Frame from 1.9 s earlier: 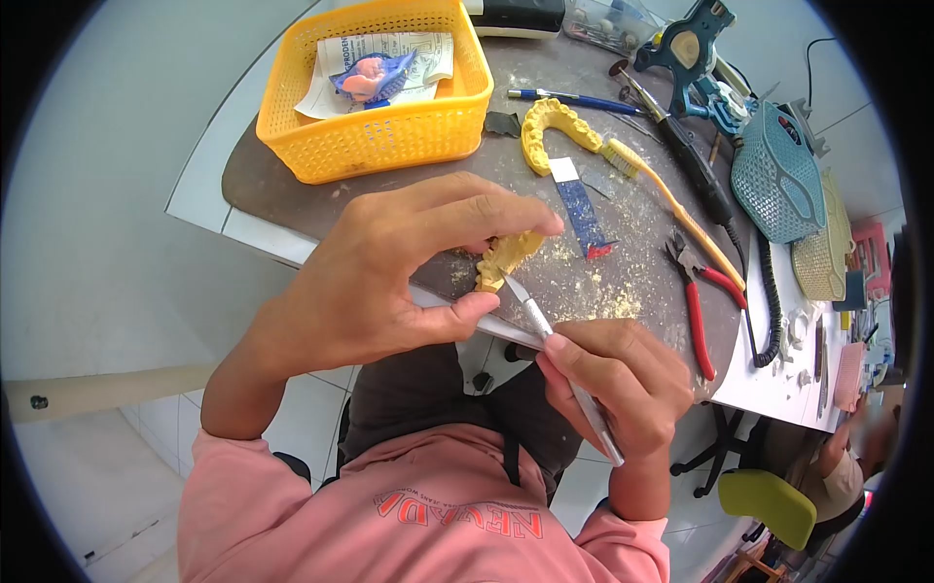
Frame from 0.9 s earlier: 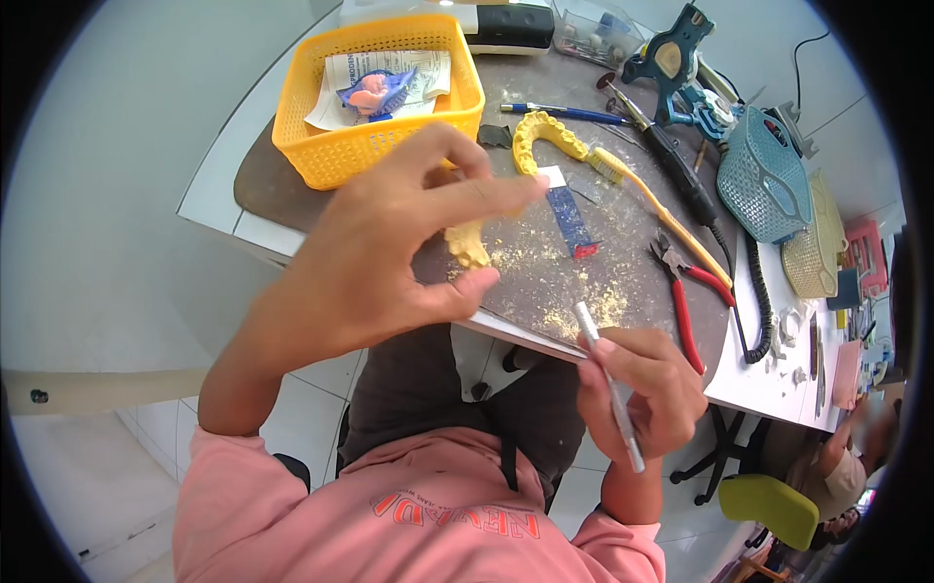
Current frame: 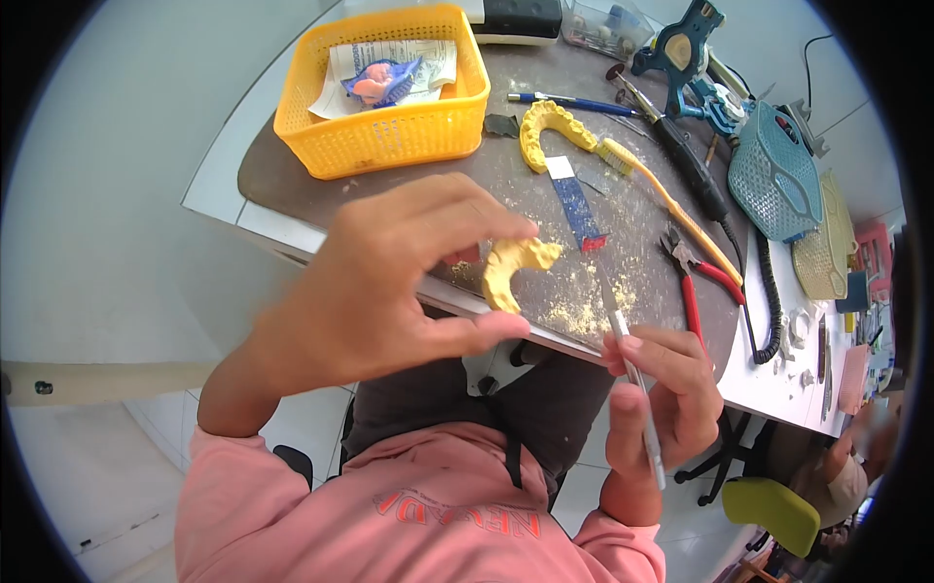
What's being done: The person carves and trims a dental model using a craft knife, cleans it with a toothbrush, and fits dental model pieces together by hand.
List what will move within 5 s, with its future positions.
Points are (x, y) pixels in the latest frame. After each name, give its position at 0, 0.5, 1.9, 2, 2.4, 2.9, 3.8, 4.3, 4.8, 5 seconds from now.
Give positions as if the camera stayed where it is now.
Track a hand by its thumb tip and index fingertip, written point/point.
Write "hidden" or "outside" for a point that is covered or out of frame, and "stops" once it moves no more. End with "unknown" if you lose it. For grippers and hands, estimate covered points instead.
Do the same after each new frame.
yellow partial dental model: (508, 262) (515, 281) (523, 269) (526, 267) (523, 271) (521, 270) stops
silver craft knife: (632, 373) (610, 383) (577, 373) (578, 372) (580, 369) (581, 369) (577, 365) (572, 360) (564, 360) (561, 357)
left hand: (507, 323)/(521, 225) (523, 356)/(548, 245) (515, 299)/(514, 251) (512, 290)/(513, 245) (504, 286)/(511, 249) (498, 281)/(504, 249) (496, 284)/(501, 244) stops
right hand: (596, 372)/(629, 343) (594, 363)/(609, 342) (547, 312)/(571, 321) (549, 311)/(573, 319) (548, 309)/(570, 314) (547, 309)/(567, 314) (540, 306)/(564, 311) (536, 299)/(559, 307) stops

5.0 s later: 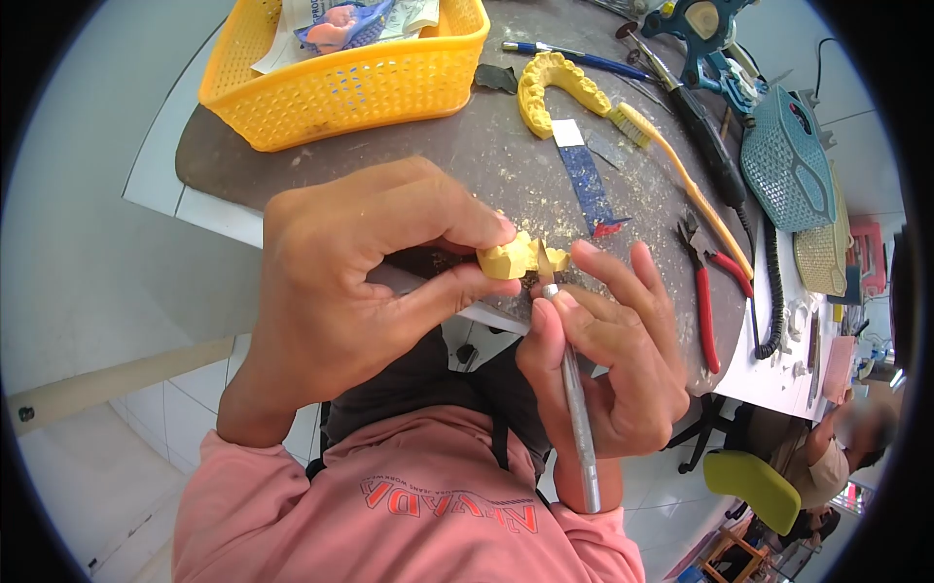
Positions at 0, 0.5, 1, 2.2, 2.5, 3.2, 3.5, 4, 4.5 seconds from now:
yellow partial dental model: (520, 258) (525, 253) (527, 253) (539, 255) (541, 255) (555, 244) (555, 245) (556, 245) (549, 208)
silver craft knife: (571, 376) (569, 392) (563, 389) (573, 376) (583, 379) (594, 389) (594, 380) (608, 384) (673, 392)
left hand: (484, 274)/(493, 227) (503, 286)/(487, 235) (509, 284)/(500, 237) (524, 286)/(512, 252) (518, 277)/(512, 245) (548, 276)/(549, 207) (543, 274)/(550, 205) (544, 272)/(549, 208) (531, 242)/(554, 177)
right hand: (539, 297)/(561, 315) (525, 327)/(563, 319) (522, 329)/(554, 321) (546, 318)/(567, 304) (546, 318)/(578, 308) (555, 332)/(585, 328) (548, 340)/(581, 317) (566, 332)/(596, 312) (643, 354)/(672, 338)

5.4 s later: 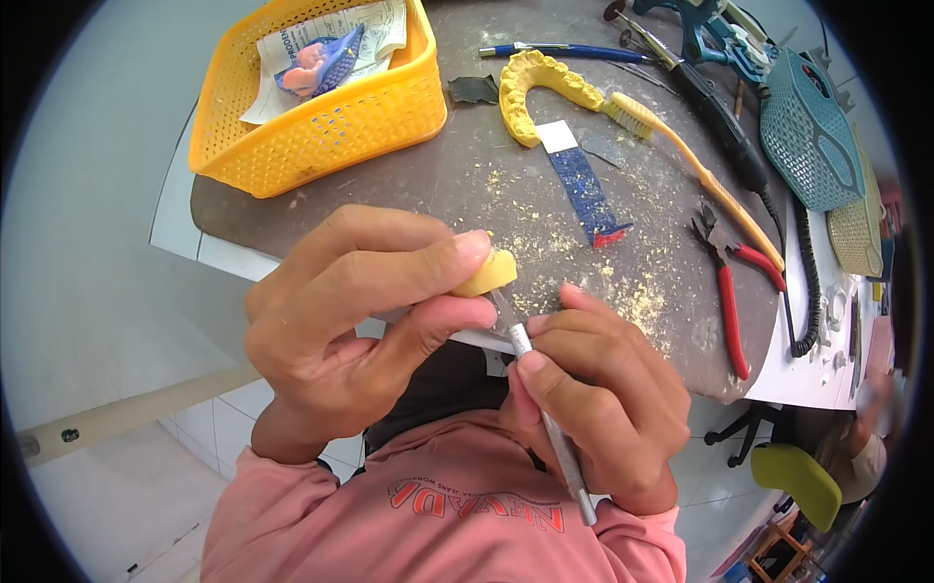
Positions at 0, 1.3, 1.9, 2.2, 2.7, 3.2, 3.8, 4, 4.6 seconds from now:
silver craft knife: (547, 408) (556, 388) (551, 398) (563, 403) (560, 395) (565, 396) (571, 412) (554, 406) (559, 400)
left hand: (494, 327)/(469, 250) (497, 318)/(463, 244) (493, 317)/(453, 247) (493, 312)/(452, 242) (499, 306)/(465, 238) (495, 310)/(455, 239) (487, 302)/(463, 243) (488, 319)/(453, 255) (493, 322)/(458, 257)
right hand: (509, 374)/(530, 358) (524, 355)/(541, 334) (522, 369)/(543, 344) (522, 372)/(544, 347) (525, 375)/(543, 344) (524, 365)/(546, 340) (533, 361)/(558, 342) (524, 378)/(543, 355) (529, 362)/(545, 346)

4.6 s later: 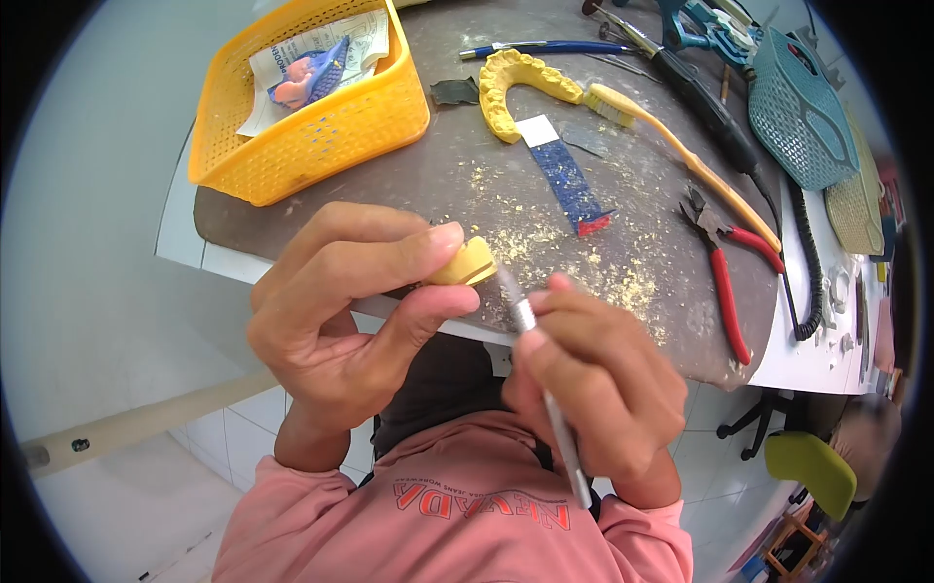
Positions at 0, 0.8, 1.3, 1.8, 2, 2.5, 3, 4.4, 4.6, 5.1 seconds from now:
yellow partial dental model: (467, 264) (468, 198) (458, 190) (469, 182) (707, 31) (751, 9) (720, 53) outside outside (688, 36)
silver craft knife: (547, 388) (759, 206) (659, 306) (797, 288) (879, 210) hidden (841, 161) (780, 120) (825, 144) (866, 181)
yellow-orange toothbrush: (693, 163) (680, 145) (549, 215) (732, 136) hidden hidden (817, 52) (758, 95) stops
left hand: (476, 310)/(437, 249) (443, 222)/(438, 175) (424, 222)/(407, 209) (435, 217)/(402, 199) (578, 130)/(638, 98) unknown
right hand: (517, 352)/(530, 333) (739, 191)/(732, 154) (633, 289)/(596, 225) (762, 219)/(770, 152) (810, 79)/(775, 79) (799, 35)/(776, 17) (761, 81)/(748, 40) (735, 114)/(721, 40) (773, 106)/(770, 50) unknown

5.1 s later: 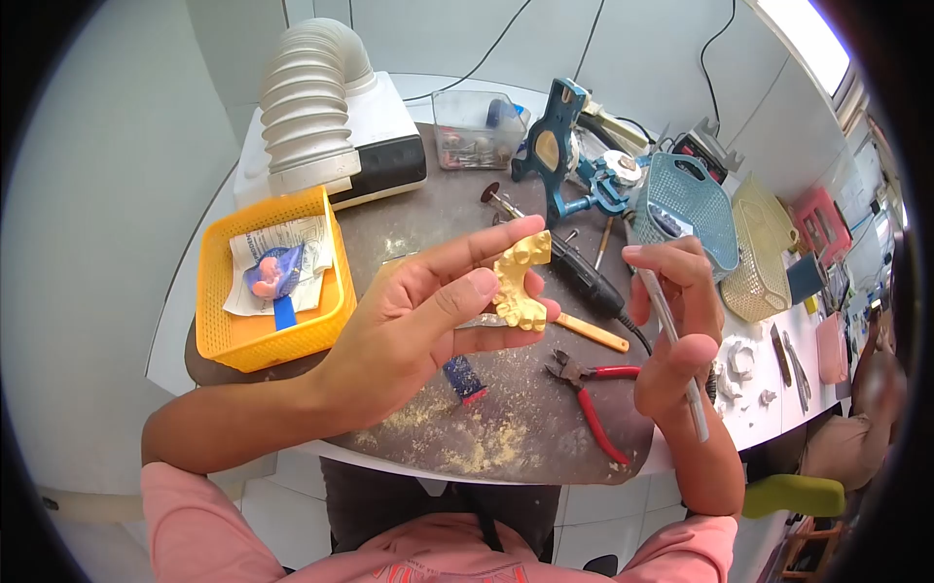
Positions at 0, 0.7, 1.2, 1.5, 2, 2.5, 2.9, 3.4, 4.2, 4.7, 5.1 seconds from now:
yellow partial dental model: (515, 275) (523, 275) (531, 312) (497, 283) (470, 262) (464, 261) (478, 263) (509, 300) (518, 280) (518, 283) (505, 266)
silver craft knife: (668, 332) (681, 327) (639, 334) (581, 328) (656, 318) (644, 293) (612, 316) (592, 359) (645, 356) (644, 348) (703, 427)
yellow-orange toothbrush: (565, 319) (565, 319) (565, 319) (534, 310) (558, 261) (572, 242) (542, 317) stops
left hand: (503, 285)/(523, 224) (521, 319)/(536, 247) (538, 357)/(547, 280) (510, 313)/(511, 248) (495, 286)/(497, 236) (485, 278)/(475, 240) (505, 285)/(505, 240) (530, 351)/(527, 295) (531, 327)/(527, 235) (520, 330)/(523, 237) (519, 307)/(518, 229)
right hand: (704, 335)/(630, 257) (738, 319)/(642, 275) (575, 315)/(578, 279) (554, 330)/(566, 314) (607, 288)/(608, 270) (601, 284)/(600, 264) (576, 296)/(575, 275) (533, 344)/(536, 292) (690, 344)/(588, 257) (701, 329)/(592, 274) (687, 405)/(690, 370)

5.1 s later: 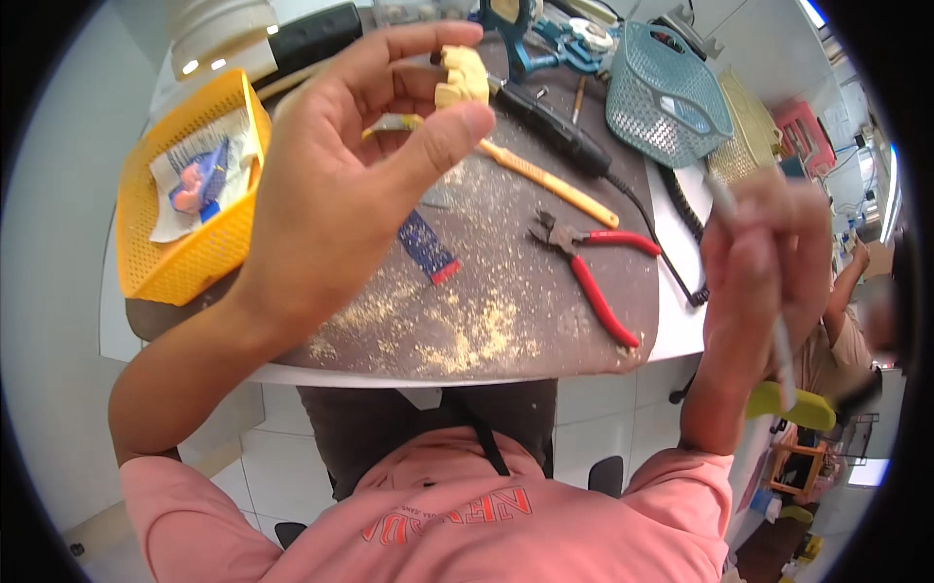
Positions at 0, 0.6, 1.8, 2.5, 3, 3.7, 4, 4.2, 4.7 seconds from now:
yellow partial dental model: (463, 80) (434, 78) (441, 81) (458, 86) (490, 130) (529, 139) stops
silver craft knife: (759, 284) (537, 167) (686, 145) (625, 163) (684, 237) (727, 179) (725, 182) (719, 180) (715, 184)
yellow-orange toothbrush: (511, 160) (487, 147) (607, 99) (506, 149) (506, 149) (506, 149) (506, 149) (506, 149) hidden
left hand: (488, 123)/(476, 43) (450, 117)/(445, 28) (460, 121)/(452, 40) (472, 120)/(457, 73) (497, 162)/(511, 121) (531, 151)/(541, 134) stops
right hand: (739, 252)/(729, 210) (525, 168)/(498, 137) (632, 133)/(618, 90) (594, 157)/(572, 101) (606, 205)/(636, 136) (654, 176)/(673, 149) (631, 185)/(658, 153) (617, 180)/(646, 152) (628, 181)/(645, 155)

